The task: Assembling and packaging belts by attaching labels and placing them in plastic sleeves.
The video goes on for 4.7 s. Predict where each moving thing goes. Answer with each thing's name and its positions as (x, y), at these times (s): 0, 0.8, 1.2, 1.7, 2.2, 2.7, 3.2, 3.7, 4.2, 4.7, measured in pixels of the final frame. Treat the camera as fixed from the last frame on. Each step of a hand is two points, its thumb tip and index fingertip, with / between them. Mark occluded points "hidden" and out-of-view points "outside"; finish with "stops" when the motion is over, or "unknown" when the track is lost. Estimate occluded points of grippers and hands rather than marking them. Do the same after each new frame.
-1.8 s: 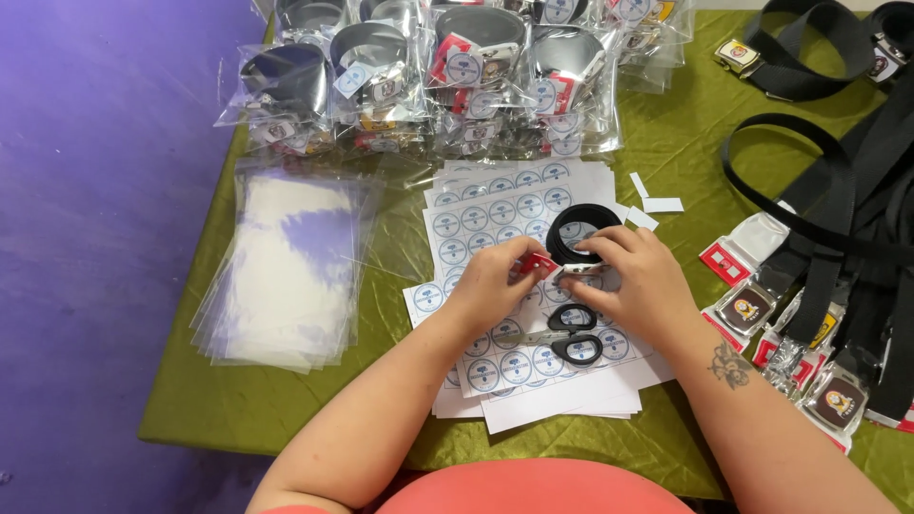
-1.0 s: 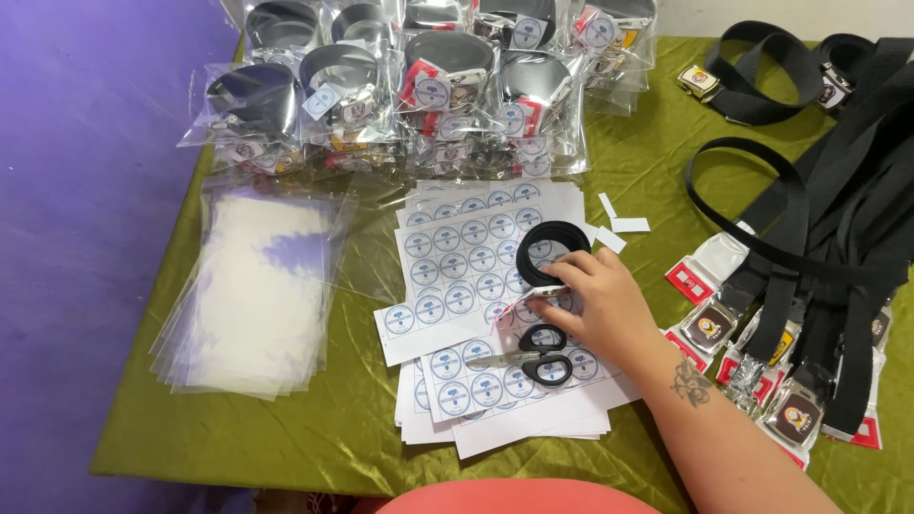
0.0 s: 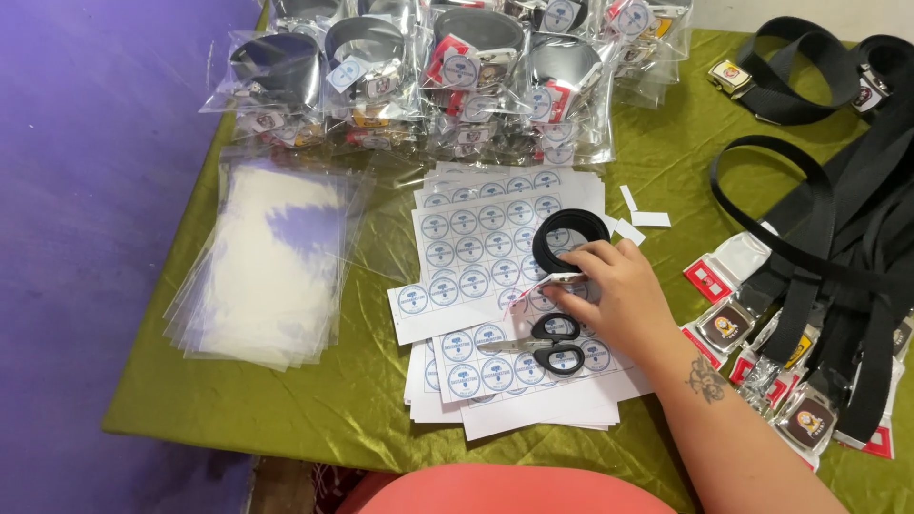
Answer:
coiled black belt with red-tagged buckle: (568, 246) (570, 245) (576, 242) (587, 242) (559, 252) (561, 249) (549, 265) (546, 273) (546, 259) (591, 246)
clear plastic sleeve: (426, 238) (426, 238) (426, 238) (433, 234) (439, 234) (443, 232) (445, 237) (448, 229) (457, 227) (493, 211)
left hand: outside (534, 265)/(525, 258) (511, 271)/(498, 227) (516, 278)/(510, 265) (484, 255)/(498, 244) (479, 265)/(500, 232) (491, 279)/(516, 235) (507, 280)/(523, 208) (534, 292)/(568, 256) (537, 305)/(520, 212)
right hand: (546, 291)/(562, 260) (559, 283)/(579, 263) (558, 275)/(591, 259) (563, 270)/(598, 264) (547, 280)/(577, 276) (549, 278)/(575, 267) (540, 295)/(557, 263) (535, 300)/(543, 260) (539, 294)/(557, 225) (568, 273)/(609, 227)

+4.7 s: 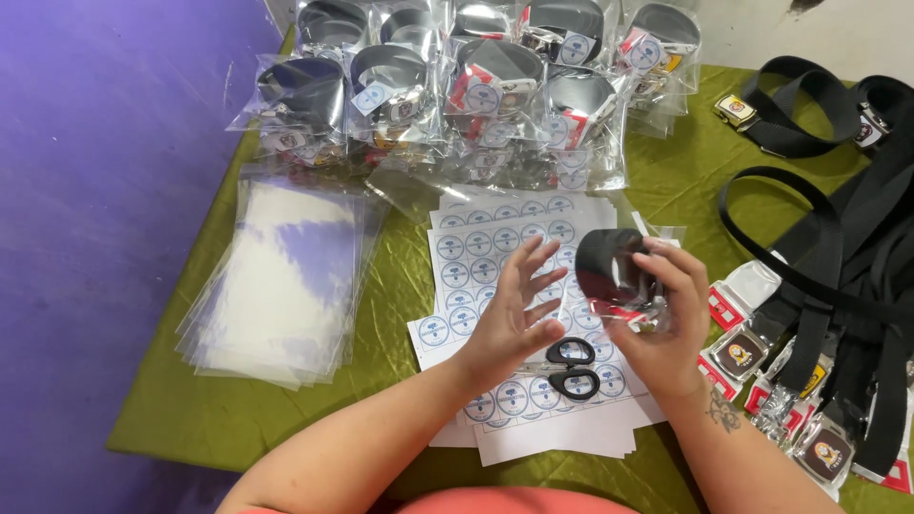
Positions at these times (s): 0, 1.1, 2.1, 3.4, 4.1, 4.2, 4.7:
coiled black belt with red-tagged buckle: (614, 271) (577, 287) (564, 267) stops
clear plastic sleeve: (521, 236) (536, 274) (507, 250) (572, 273) (578, 281) (579, 283) (590, 291)
left hand: (566, 330)/(542, 236) (575, 315)/(579, 302) (554, 299)/(553, 268) (530, 286)/(542, 235) (571, 330)/(575, 272) (558, 313)/(558, 264) (551, 298)/(541, 250)
right hand: (591, 298)/(633, 253) (554, 317)/(621, 251) (581, 314)/(579, 291) (577, 327)/(581, 294) (575, 333)/(571, 283) (572, 328)/(572, 287) (565, 330)/(574, 294)

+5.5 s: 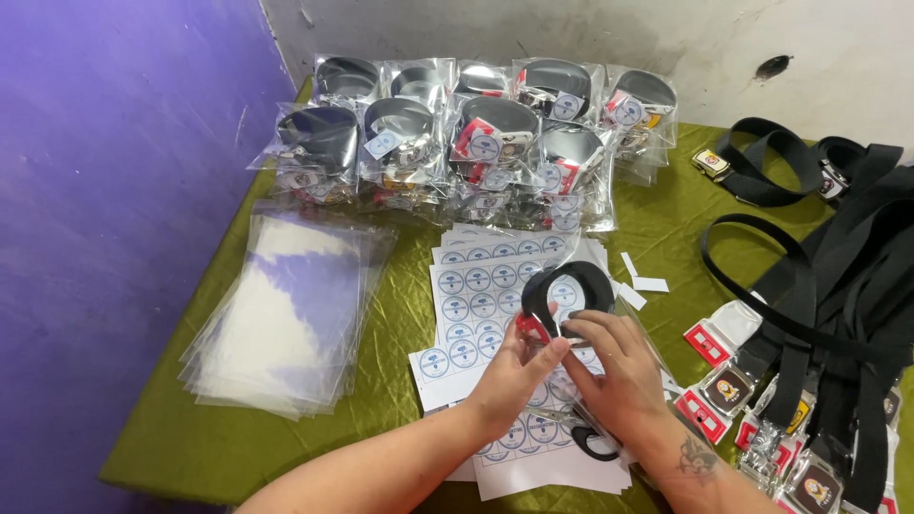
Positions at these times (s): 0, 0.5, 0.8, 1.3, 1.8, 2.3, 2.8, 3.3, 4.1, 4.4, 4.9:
coiled black belt with red-tagged buckle: (566, 300) (530, 311) (530, 303) (516, 287) (520, 279) stops
clear plastic sleeve: (593, 336) (586, 341) (596, 327) (579, 306) (592, 290) stops
black-handled scissors: (578, 428) (578, 428) (578, 428) (578, 428) (578, 428) (568, 394) (592, 304) (613, 262) (588, 275) (520, 336) (507, 331)
paper strip of round blue logo labels: (456, 366) (456, 366) (456, 366) (456, 366) (471, 353) (484, 356) (515, 313) (555, 279) (507, 235) (472, 234) (455, 231)
left hand: (560, 346)/(552, 303) (525, 314)/(533, 292) (517, 313)/(522, 294) (503, 334)/(516, 277) (467, 341)/(452, 312) (475, 395)/(467, 344) (527, 347)/(531, 332) (567, 348)/(556, 333) (526, 313)/(533, 329) (509, 311)/(516, 329) (506, 311)/(509, 313)
right hand: (564, 353)/(569, 322) (540, 357)/(542, 316) (561, 339)/(557, 321) (600, 319)/(578, 302) (678, 349)/(664, 327) (614, 445)/(611, 417) (596, 371)/(601, 345) (600, 336)/(620, 325) (582, 356)/(586, 342) (525, 419)/(531, 407) (523, 419)/(529, 410)

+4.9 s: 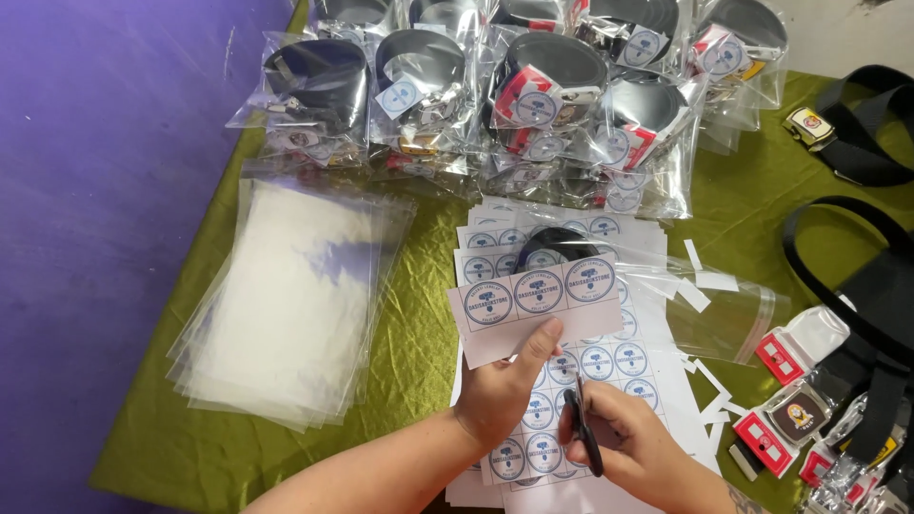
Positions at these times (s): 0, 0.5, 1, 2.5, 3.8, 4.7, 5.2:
black-handled scissors: (581, 411) (598, 410) (597, 402) (595, 393) (597, 389) (602, 386) (603, 384)
paper strip of round blue logo labels: (537, 307) (558, 320) (564, 331) (560, 327) (564, 332) (571, 337) (570, 337)
left hand: (553, 331)/(555, 330) (567, 344)/(570, 339) (576, 354)/(582, 374) (578, 350)/(594, 353) (579, 356)/(592, 349) (582, 362)/(590, 357) (582, 362)/(591, 355)
right hand: (562, 450)/(568, 436) (586, 443)/(561, 415) (584, 432)/(565, 411) (573, 419)/(576, 418) (574, 418)/(585, 421) stops

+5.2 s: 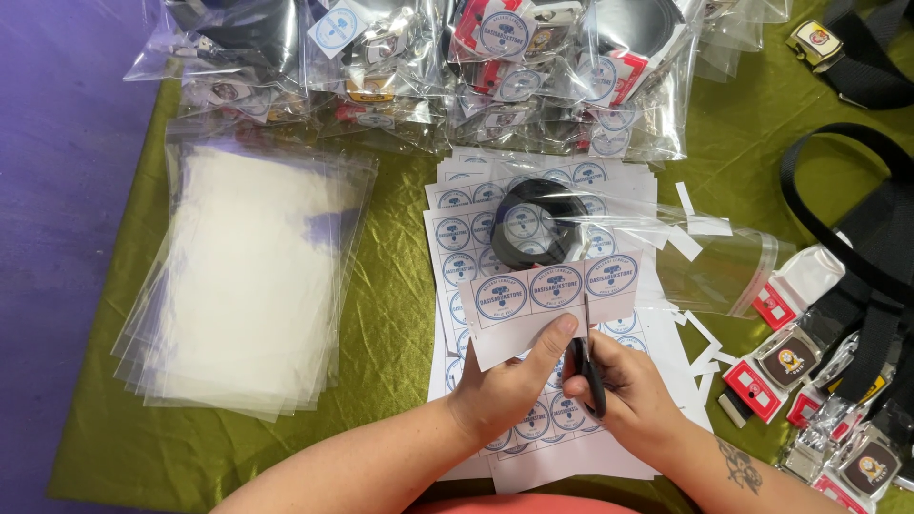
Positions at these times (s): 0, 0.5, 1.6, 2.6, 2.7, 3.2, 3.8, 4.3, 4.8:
black-handled scissors: (588, 347) (593, 350) (604, 346) (595, 354) (595, 354) stops
paper strip of round blue logo labels: (553, 303) (558, 306) (572, 287) (537, 338) (539, 338) (541, 342) (544, 346) (545, 350) (538, 352)
left hand: (566, 332)/(575, 323) (569, 334)/(579, 330) (540, 330)/(528, 253) (548, 298)/(545, 296) (549, 297)/(546, 298) (554, 303)/(549, 303) (558, 308)/(551, 307) (562, 312)/(556, 315) (552, 337)/(586, 305)
right hand: (561, 383)/(569, 380) (568, 384)/(570, 382) (582, 362)/(579, 362) (583, 390)/(599, 393) (584, 389)/(595, 391) (584, 387)/(600, 391) (585, 387)/(606, 390) (588, 389)/(615, 389) (597, 386)/(617, 391)

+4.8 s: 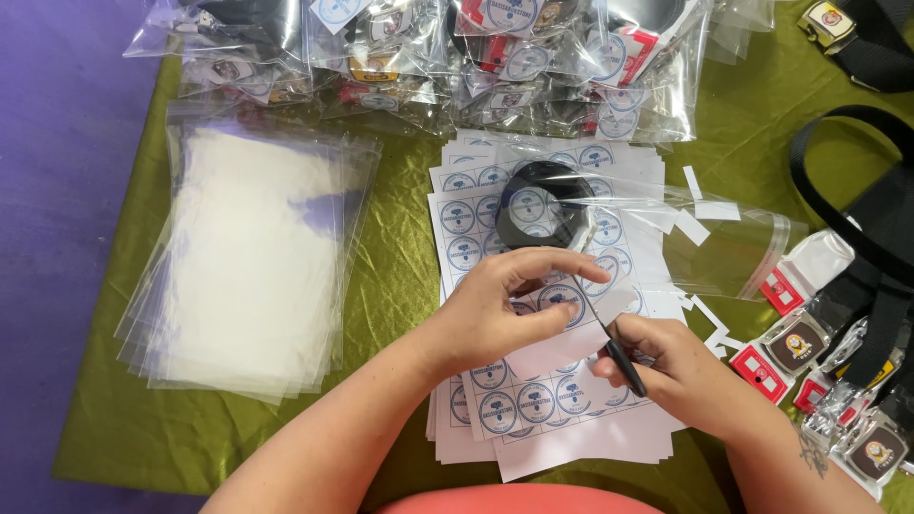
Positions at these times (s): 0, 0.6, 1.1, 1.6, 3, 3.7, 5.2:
black-handled scissors: (610, 340) (611, 344) (610, 317) (605, 335) (607, 339) (603, 335) (592, 332)
paper strip of round blue logo labels: (557, 320) (555, 325) (534, 312) (534, 312) hidden hidden hidden
single round blue logo label: hidden (615, 292) (543, 238) (568, 260) (582, 274) (578, 273) (566, 286)
left hand: (563, 316)/(598, 284) (561, 315)/(604, 270) (534, 254)/(502, 178) (555, 274)/(543, 280) (573, 293)/(558, 296) (569, 291)/(554, 294) (563, 292)/(553, 283)
right hand: (604, 369)/(624, 374) (596, 370)/(610, 389) (601, 360)/(608, 358) (598, 376)/(586, 365) (603, 370)/(585, 363) (592, 367)/(589, 366) (576, 378)/(591, 370)

